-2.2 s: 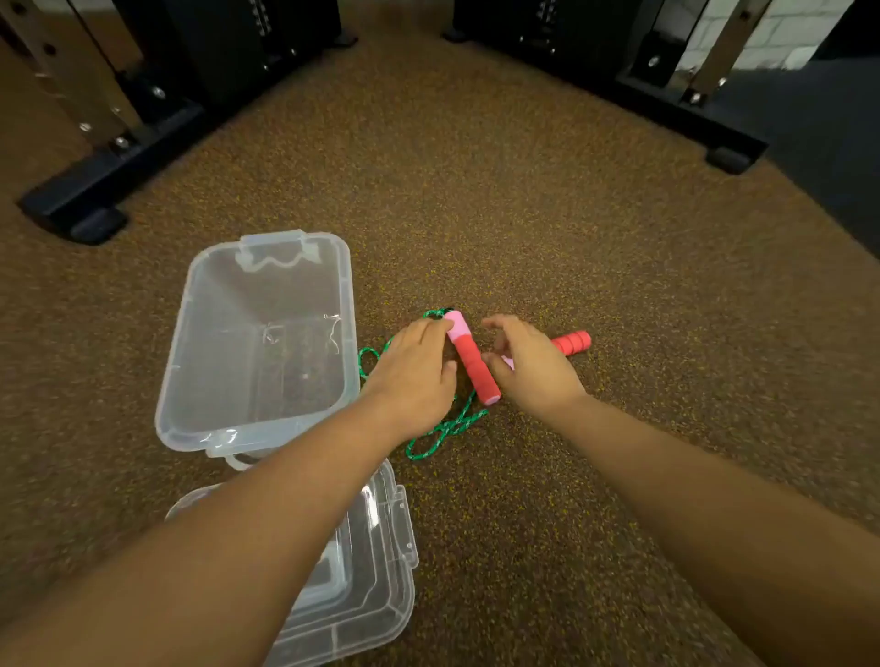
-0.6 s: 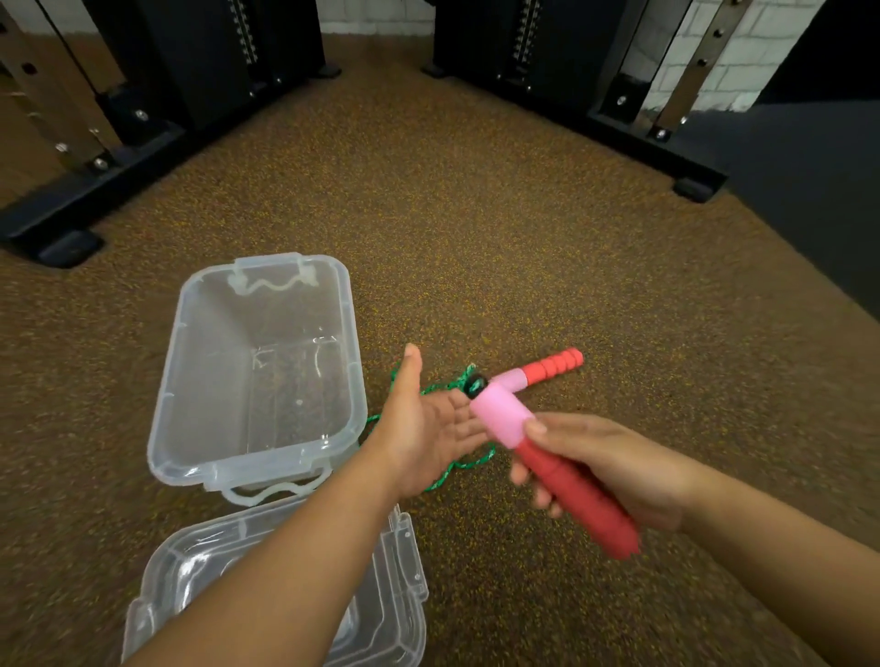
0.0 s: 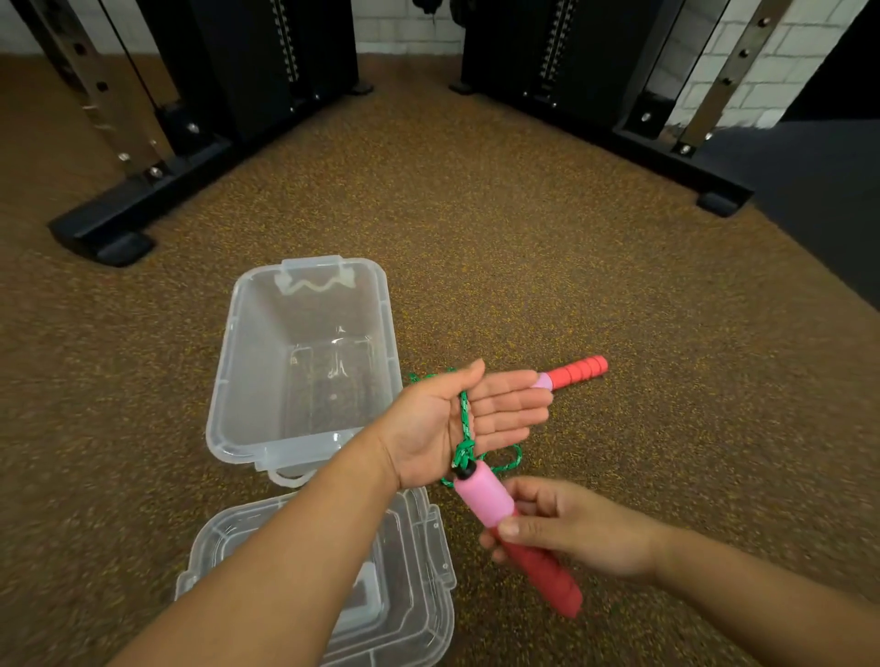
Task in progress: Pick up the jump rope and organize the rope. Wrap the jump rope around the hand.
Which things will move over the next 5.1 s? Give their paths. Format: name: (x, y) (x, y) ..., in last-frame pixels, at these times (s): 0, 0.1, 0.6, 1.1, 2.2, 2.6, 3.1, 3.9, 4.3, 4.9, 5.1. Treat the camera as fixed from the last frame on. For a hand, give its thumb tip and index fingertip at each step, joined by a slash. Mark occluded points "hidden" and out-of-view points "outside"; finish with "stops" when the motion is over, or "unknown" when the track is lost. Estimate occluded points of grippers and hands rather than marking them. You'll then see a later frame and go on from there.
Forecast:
green jump rope with red and pink handles: (469, 461) (466, 463) (402, 525) (300, 433) (306, 433) (299, 383) (287, 368) (263, 444) (255, 371) (282, 379) (291, 404)
left hand: (488, 364)/(543, 385) (490, 368)/(549, 390) (479, 437)/(533, 514) (309, 324)/(381, 346) (369, 359)/(411, 422) (297, 289)/(358, 299) (257, 271)/(346, 292) (319, 312)/(297, 365) (261, 266)/(286, 285) (290, 277)/(366, 329) (318, 293)/(375, 413)
right hand: (496, 530)/(480, 515) (486, 539)/(472, 518) (487, 441)/(445, 370) (399, 444)/(398, 463) (347, 311)/(358, 347) (367, 371)/(365, 405) (309, 427)/(353, 448) (356, 312)/(345, 359) (353, 405)/(352, 444) (301, 426)/(343, 440) (323, 324)/(357, 363)

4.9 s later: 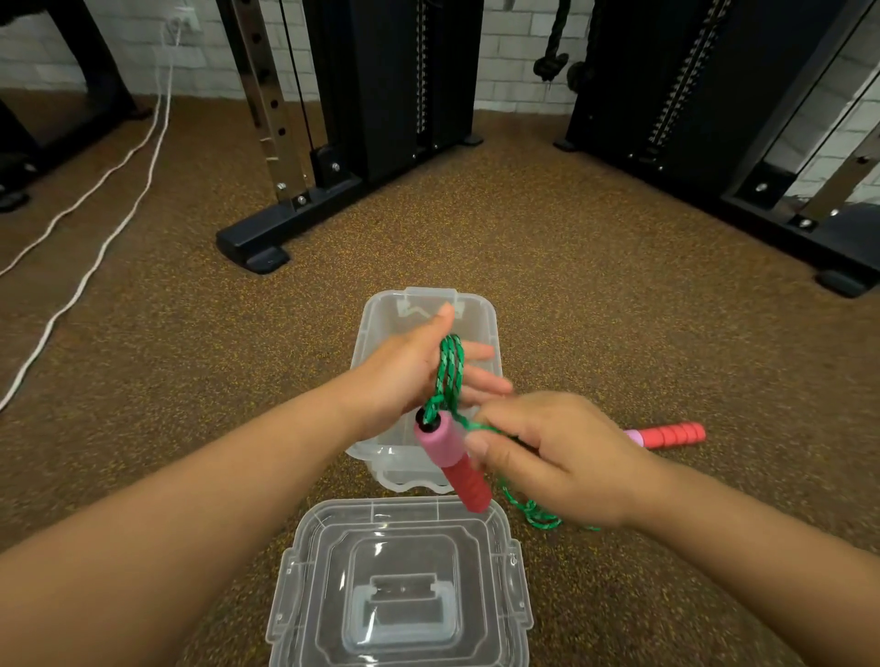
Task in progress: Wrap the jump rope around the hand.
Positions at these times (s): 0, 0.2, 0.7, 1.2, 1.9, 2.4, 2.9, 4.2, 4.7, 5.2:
green jump rope with red and pink handles: (445, 392) (461, 415) (411, 434) (405, 419) (413, 434) (411, 369) (442, 391) (443, 395) (396, 415) (442, 362)
left hand: (452, 308)/(501, 361) (482, 325)/(518, 437) (477, 328)/(451, 368) (462, 315)/(439, 353) (482, 335)/(456, 371) (433, 292)/(449, 319) (468, 301)/(506, 415) (483, 320)/(507, 398) (473, 305)/(440, 358) (459, 285)/(430, 335)
right hand: (469, 434)/(489, 455) (498, 353)/(513, 390) (518, 350)/(479, 385) (533, 420)/(500, 403) (496, 416)/(482, 356) (454, 470)/(448, 486) (496, 313)/(502, 362) (463, 383)/(481, 427) (497, 374)/(477, 392) (533, 405)/(514, 407)

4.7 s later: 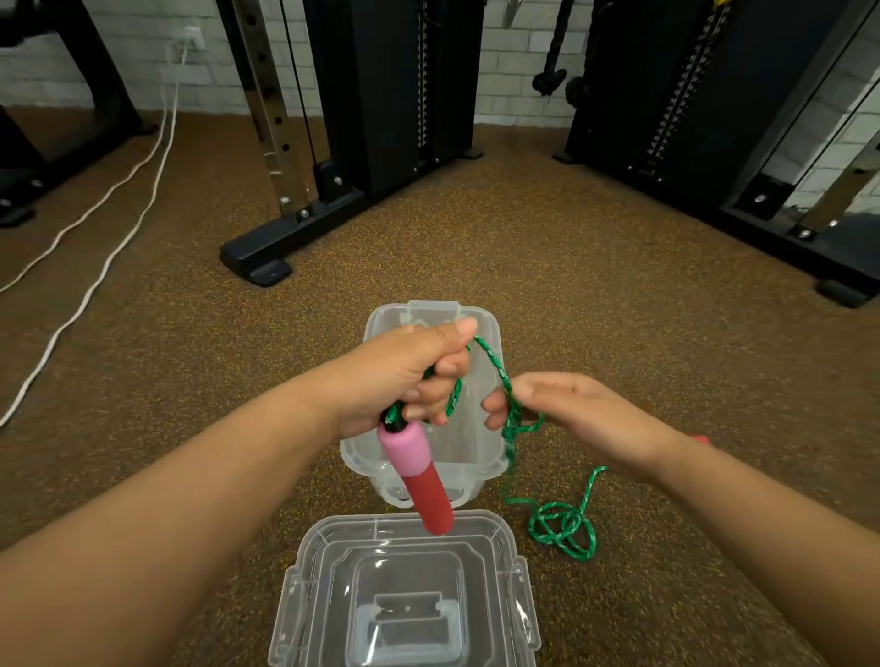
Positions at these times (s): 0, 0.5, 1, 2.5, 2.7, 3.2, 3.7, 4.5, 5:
green jump rope with red and pink handles: (403, 433) (447, 378) (466, 404) (459, 398) (451, 387) (447, 390) (447, 394) (460, 416) (427, 387)
left hand: (480, 323)/(447, 376) (465, 302)/(438, 353) (495, 323)/(462, 375) (477, 323)/(514, 373) (463, 309)/(502, 357) (462, 315)/(492, 362) (452, 302)/(491, 336) (500, 333)/(524, 397) (448, 303)/(488, 323)
right hand: (504, 390)/(483, 409) (539, 420)/(520, 422) (495, 367)/(467, 357) (499, 384)/(488, 414) (510, 389)/(481, 416) (497, 424)/(513, 416) (494, 382)/(487, 414) (496, 331)/(497, 374) (471, 452)/(476, 485)

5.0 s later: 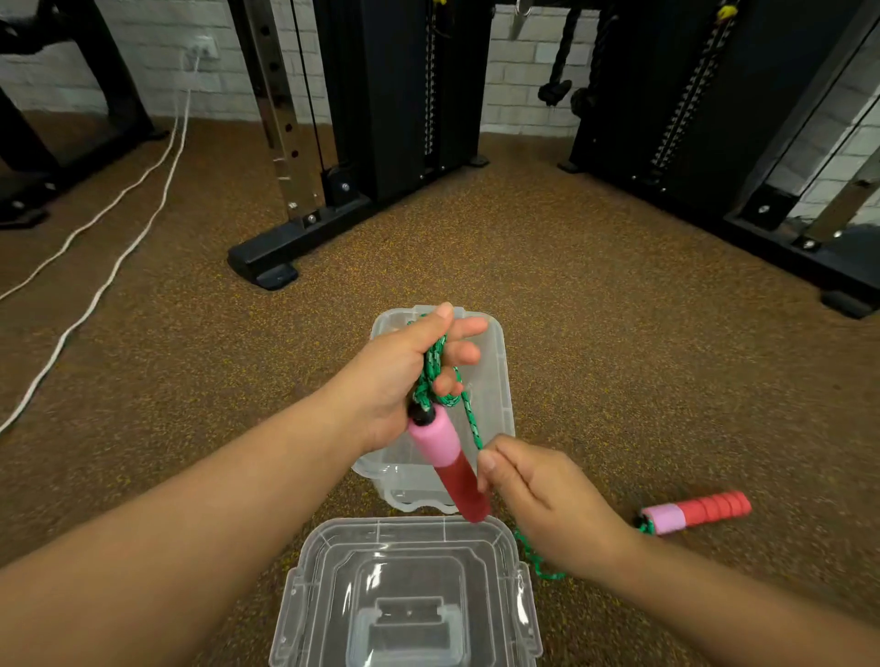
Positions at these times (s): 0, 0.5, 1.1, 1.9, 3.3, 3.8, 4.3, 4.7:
green jump rope with red and pink handles: (433, 389) (458, 406) (437, 381) (459, 382) (452, 339) (468, 373) (459, 385) (417, 311)
left hand: (455, 307)/(494, 327) (493, 334)/(512, 423) (449, 275)/(441, 319) (482, 307)/(505, 374) (450, 243)/(495, 291) (494, 290)/(512, 412) (474, 272)/(519, 332) (425, 234)/(457, 240)
right hand: (475, 454)/(480, 488) (500, 339)/(502, 389) (510, 372)/(483, 391) (475, 358)/(483, 392) (453, 401)/(464, 441) (506, 299)/(498, 342) (507, 337)/(494, 375) (488, 402)/(488, 443)

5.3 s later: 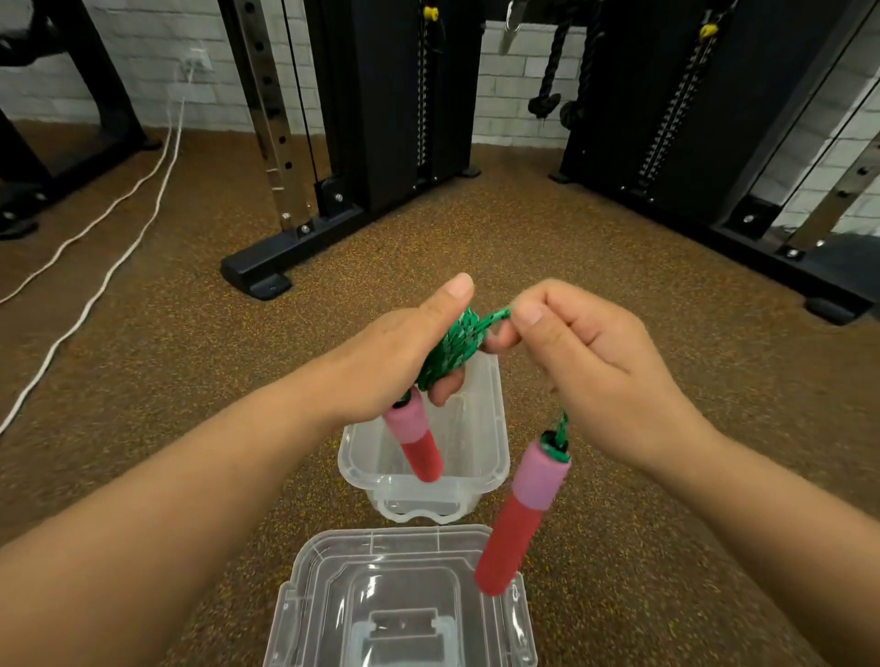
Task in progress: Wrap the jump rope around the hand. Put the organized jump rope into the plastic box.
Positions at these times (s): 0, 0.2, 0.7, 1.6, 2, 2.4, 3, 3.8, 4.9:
green jump rope with red and pink handles: (454, 351) (462, 354) (441, 360) (431, 312) (465, 378) (443, 398) (444, 393) (462, 342) (443, 381)
left hand: (475, 274)/(474, 382) (495, 312)/(494, 382) (424, 234)/(434, 295) (462, 313)/(479, 335) (496, 293)/(444, 387) (471, 273)/(442, 382) (448, 433)/(460, 420) (451, 311)/(463, 296) (440, 374)/(449, 368)
right hand: (514, 306)/(492, 344) (526, 277)/(511, 323) (500, 341)/(493, 377) (465, 449)/(473, 436) (494, 390)/(490, 352) (438, 476)/(438, 328) (448, 427)/(432, 374) (455, 361)/(472, 310) (453, 393)/(464, 343)

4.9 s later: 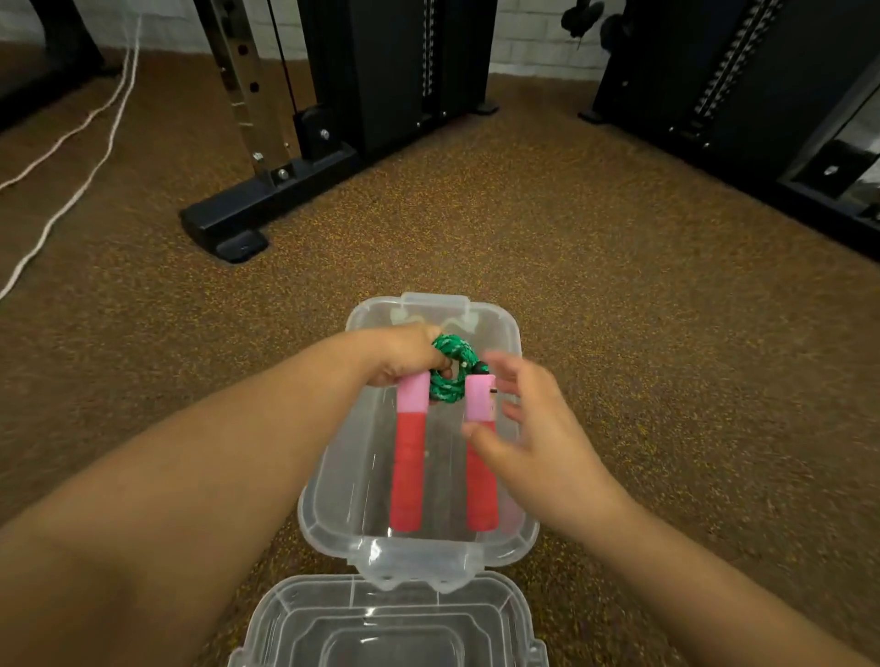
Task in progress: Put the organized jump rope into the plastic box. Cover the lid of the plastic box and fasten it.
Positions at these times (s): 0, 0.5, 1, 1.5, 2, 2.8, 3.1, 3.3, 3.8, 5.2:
green jump rope with red and pink handles: (448, 389) (450, 412) (456, 418) (451, 417) (437, 437) stops
clear plastic box lid: (389, 638) (389, 638) (389, 638) (389, 638) (389, 638) (389, 638) (389, 638) (398, 646) (377, 655) (436, 384)
left hand: (444, 371)/(457, 364) (446, 401)/(447, 395) (446, 394)/(442, 383) (435, 391)/(416, 387) (384, 443)/(413, 426) outside outside outside outside (314, 427)/(352, 383)
right hand: (462, 418)/(480, 344) (446, 479)/(451, 447) (444, 506)/(450, 436) (434, 495)/(428, 460) (477, 509)/(446, 493) outside outside outside outside (550, 418)/(521, 400)

